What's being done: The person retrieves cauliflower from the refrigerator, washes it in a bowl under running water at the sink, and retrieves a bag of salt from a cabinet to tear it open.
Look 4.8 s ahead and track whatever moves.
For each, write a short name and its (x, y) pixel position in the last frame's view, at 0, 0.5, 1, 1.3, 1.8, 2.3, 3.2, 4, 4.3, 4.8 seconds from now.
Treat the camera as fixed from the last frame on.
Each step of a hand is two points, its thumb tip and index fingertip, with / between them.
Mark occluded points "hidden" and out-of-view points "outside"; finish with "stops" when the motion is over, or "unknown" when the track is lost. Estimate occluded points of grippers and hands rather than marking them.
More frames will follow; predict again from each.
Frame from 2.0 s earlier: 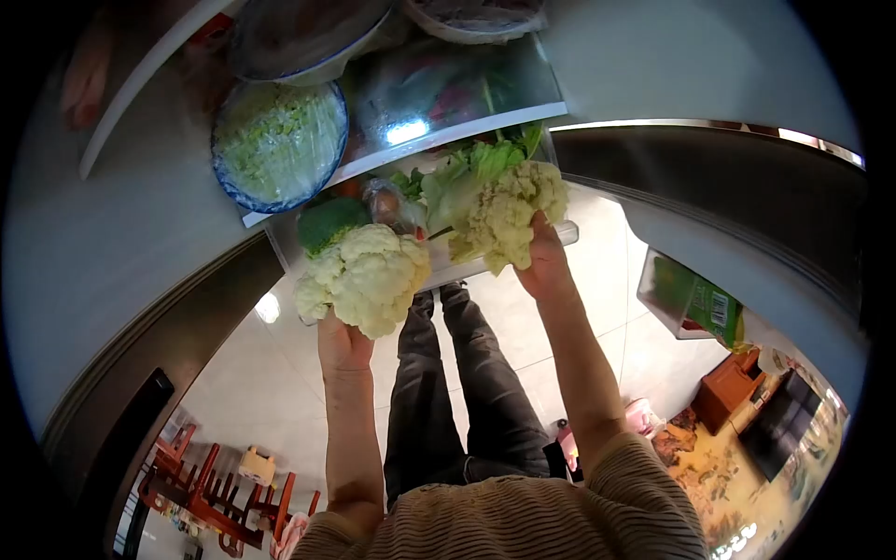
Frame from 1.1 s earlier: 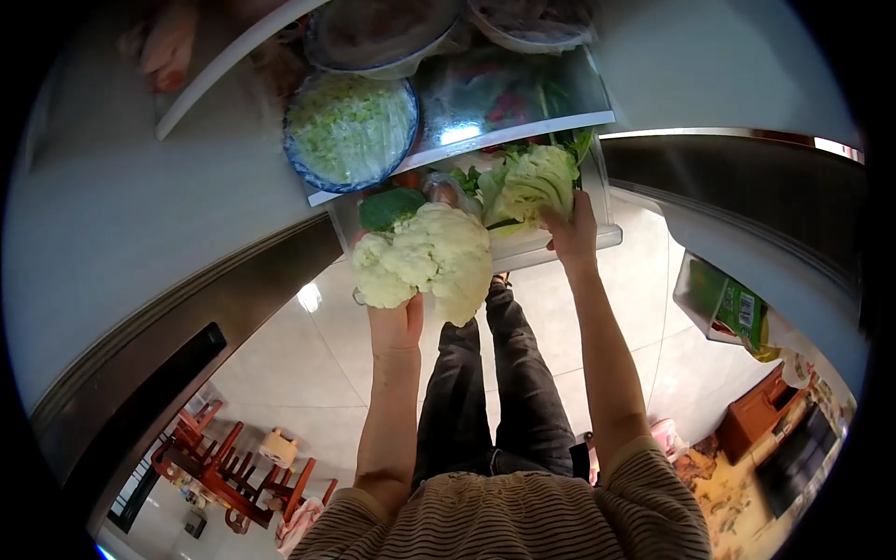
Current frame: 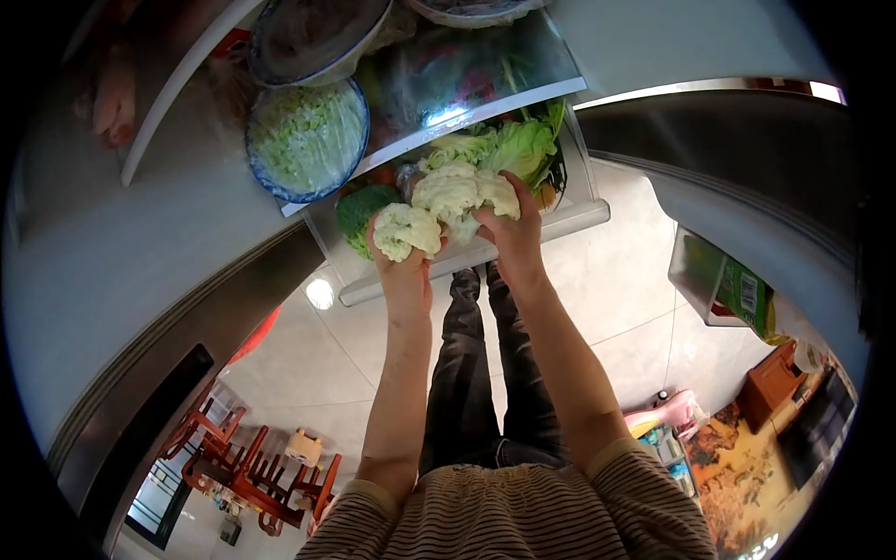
large white cauliflower head: (465, 193) (470, 180) (467, 166) (474, 162) (508, 166) (471, 182) (539, 177) (552, 170) stops
greenish long-stemmed cauliflower: (466, 148) (466, 148) (466, 148) (466, 148) (466, 148) (466, 148) (466, 148) (475, 149) (466, 163) (448, 197)
round cauliflower floret: (406, 231) (422, 205) (416, 207) (413, 209) (409, 210) (409, 199) (468, 158) (462, 159) (433, 206) (390, 230)
small cauliflower floret: hidden hidden hidden hidden (424, 254) (439, 252) (456, 217) (448, 203) (430, 255) (390, 283)
left hand: (428, 236)/(389, 211) (432, 225)/(412, 189) (418, 176)/(445, 158) (430, 173)/(449, 160) (397, 204)/(415, 195) (443, 200)/(402, 177) (481, 174)/(459, 141) (470, 169)/(457, 146) (445, 215)/(443, 182) (367, 216)/(406, 185)
right hand: (481, 207)/(498, 175) (479, 197)/(511, 162) (468, 173)/(508, 153) (471, 173)/(513, 145) (515, 190)/(545, 145) (462, 199)/(481, 146) (559, 191)/(575, 148) (575, 184)/(581, 146) (585, 187)/(588, 151) (584, 183)/(577, 148)

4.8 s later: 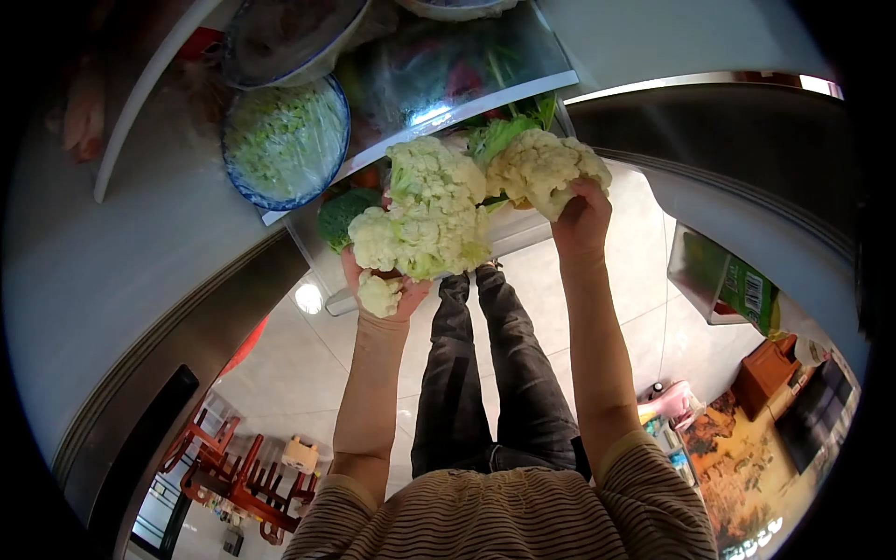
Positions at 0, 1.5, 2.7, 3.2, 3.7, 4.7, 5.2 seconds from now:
large white cauliflower head: (547, 169) (544, 169) (484, 152) (481, 168) (478, 182) (409, 207) (411, 196)
greenish long-stemmed cauliflower: (437, 203) (424, 49) (406, 52) stops
round cauliflower floret: (375, 238) (362, 73) (361, 117) stops
small cauliflower floret: (378, 294) (431, 111) (447, 101) stops
left hand: (350, 224)/(390, 190) (377, 50)/(333, 63) (377, 139)/(318, 132) (453, 189)/(415, 173) (466, 192)/(447, 170) (384, 195)/(428, 174) (382, 194)/(409, 179)
right hand: (579, 183)/(570, 146) (574, 180)/(571, 141) (517, 146)/(508, 117) (512, 163)/(495, 138) (483, 187)/(511, 150) (402, 229)/(433, 182) (480, 233)/(512, 198)

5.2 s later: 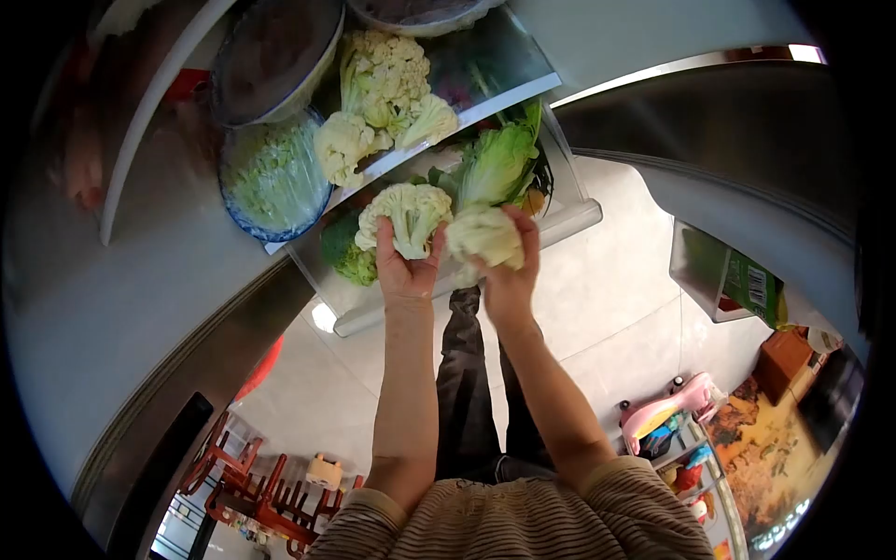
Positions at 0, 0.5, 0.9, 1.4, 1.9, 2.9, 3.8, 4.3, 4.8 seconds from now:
large white cauliflower head: (405, 217) (413, 233) (400, 254) (389, 253) (384, 257) (380, 264) (338, 302) (362, 300) (403, 292)
round cauliflower floret: (344, 146) (344, 146) (344, 146) (344, 146) (344, 146) (344, 146) (340, 165) (424, 195) (428, 218)
small cauliflower floret: (427, 122) (427, 122) (427, 122) (427, 122) (427, 122) (430, 154) (355, 238) (385, 239) (390, 242)
medium cauliflower chunk: (484, 238) (507, 220) (491, 207) (431, 170) (424, 178) hidden hidden hidden (412, 180)
left hand: (375, 218)/(402, 200) (399, 247)/(414, 199) (379, 276)/(387, 224) (372, 275)/(374, 222) (355, 273)/(369, 223) (338, 264)/(361, 229) (307, 275)/(329, 246) (328, 266)/(365, 226) (378, 293)/(380, 245)
right hand: (472, 249)/(503, 211) (516, 236)/(505, 191) (494, 226)/(493, 179) (431, 180)/(448, 142) (435, 189)/(423, 162) (436, 173)/(426, 125) (350, 165)/(313, 135) (412, 223)/(429, 171) (416, 237)/(436, 187)

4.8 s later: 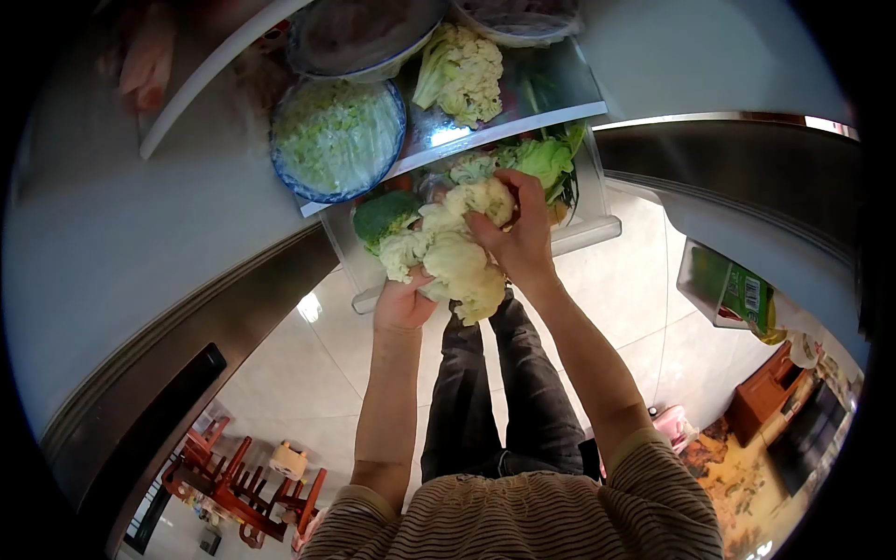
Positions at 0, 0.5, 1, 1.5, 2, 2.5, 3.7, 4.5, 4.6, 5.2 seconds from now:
large white cauliflower head: (448, 269) (423, 273) (393, 300) (383, 304) (393, 303) (378, 343) (364, 351) (344, 383) (351, 383) (349, 403)
greenish long-stemmed cauliflower: (461, 74) (461, 74) (456, 63) (510, 123) (481, 173) (481, 171) hidden hidden hidden hidden
round cauliflower floret: (480, 204) (475, 204) (433, 245) (423, 255) (435, 258) (419, 296) (408, 300) (389, 323) (394, 325) (390, 343)
small cauliflower floret: (438, 221) (410, 227) hidden hidden hidden hidden hidden hidden hidden hidden
clear plastic crisper drawer: (493, 266) (493, 266) (493, 266) (493, 266) (493, 266) (488, 269) (449, 159) (466, 158) stops
blue-rimmed bowl of wrapped greens: (337, 137) (337, 137) (337, 137) (337, 137) (337, 137) (337, 137) (337, 137) (354, 160) (369, 165) (372, 173)
left hand: (427, 266)/(429, 222) (382, 242)/(418, 213) (363, 271)/(390, 243) (357, 289)/(380, 258) (370, 275)/(391, 260) (350, 311)/(379, 287) (333, 322)/(357, 298) (311, 349)/(335, 326) (316, 347)/(339, 325) (313, 373)/(331, 348)
right hand: (473, 218)/(500, 176) (474, 207)/(500, 177) (432, 91)/(493, 48) (520, 144)/(532, 105) (485, 184)/(495, 158) (475, 280)/(473, 285) (430, 171)/(425, 167) (408, 182)/(411, 170) (421, 187)/(422, 169) (417, 215)/(413, 192)

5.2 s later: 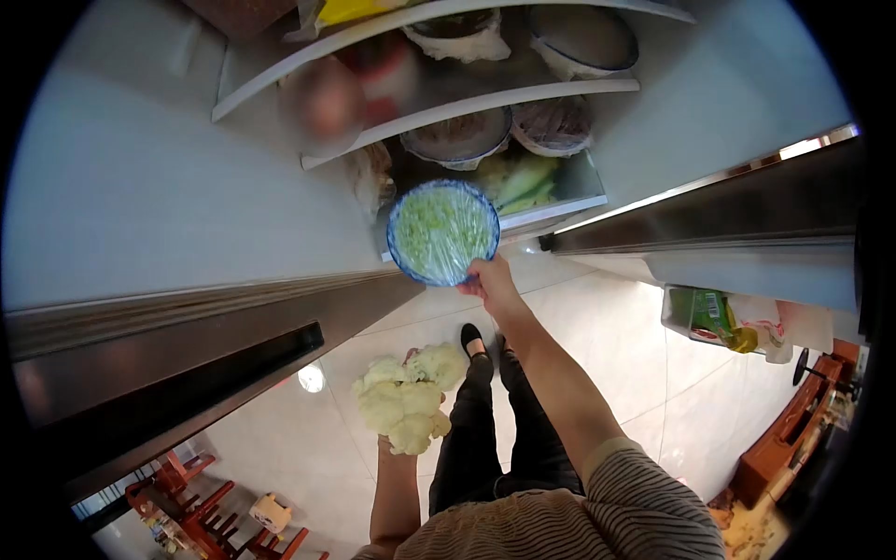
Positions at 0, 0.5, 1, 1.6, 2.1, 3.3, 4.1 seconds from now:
large white cauliflower head: (400, 406) (408, 400) (406, 385) (403, 379) (386, 394) outside outside
round cauliflower floret: (438, 364) (446, 359) (442, 346) (444, 337) (426, 351) (551, 530) outside
blue-rimmed bowl of wrapped greens: (442, 232) (509, 171) (557, 127) (565, 126) stops
steel refrigerator door with shelves: (745, 273) (745, 273) (745, 273) (745, 273) (745, 273) (779, 195) (786, 276)
left hand: (375, 376)/(392, 359) (381, 382)/(402, 353) (388, 363)/(407, 338) (384, 353)/(402, 329) (348, 370)/(385, 343) outside/(493, 554) outside
right hand: (471, 267)/(467, 252) (540, 210)/(534, 200) (568, 158)/(572, 150) (533, 189)/(528, 190) (670, 380)/(673, 378) (848, 309)/(837, 295) (826, 415)/(825, 400)

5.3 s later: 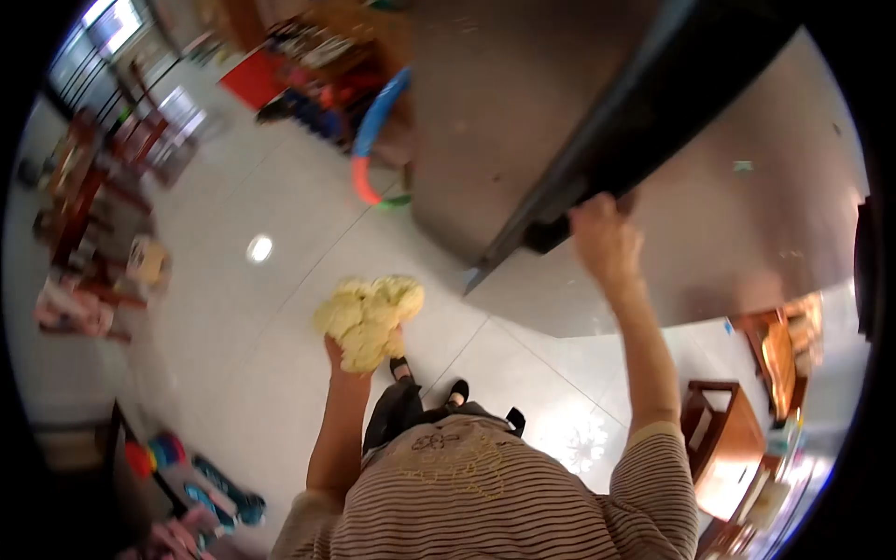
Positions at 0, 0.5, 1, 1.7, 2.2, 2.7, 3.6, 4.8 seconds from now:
large white cauliflower head: (360, 325) (282, 295) (255, 204) (190, 112) (184, 62) (166, 43) (153, 33) (131, 45)
round cauliflower floret: (399, 297) (310, 260) (277, 176) (203, 95) (194, 50) (174, 34) (157, 28) (135, 41)
steel refrigerator door with shelves: (686, 231) (627, 236) (595, 229) hidden hidden hidden hidden hidden
left hand: (327, 311)/(357, 291) (253, 289)/(271, 265) (231, 201)/(249, 184) (178, 116)/(187, 105) (174, 67)/(182, 59) (160, 46)/(165, 40) (149, 35)/(151, 33) (129, 46)/(131, 44)
right hand: (577, 214)/(592, 220) (604, 145)/(612, 154) (490, 210)/(496, 209) (232, 88)/(234, 95) (229, 48)/(229, 55) (194, 30)/(195, 34) (203, 23)/(203, 25) (149, 38)/(149, 40)

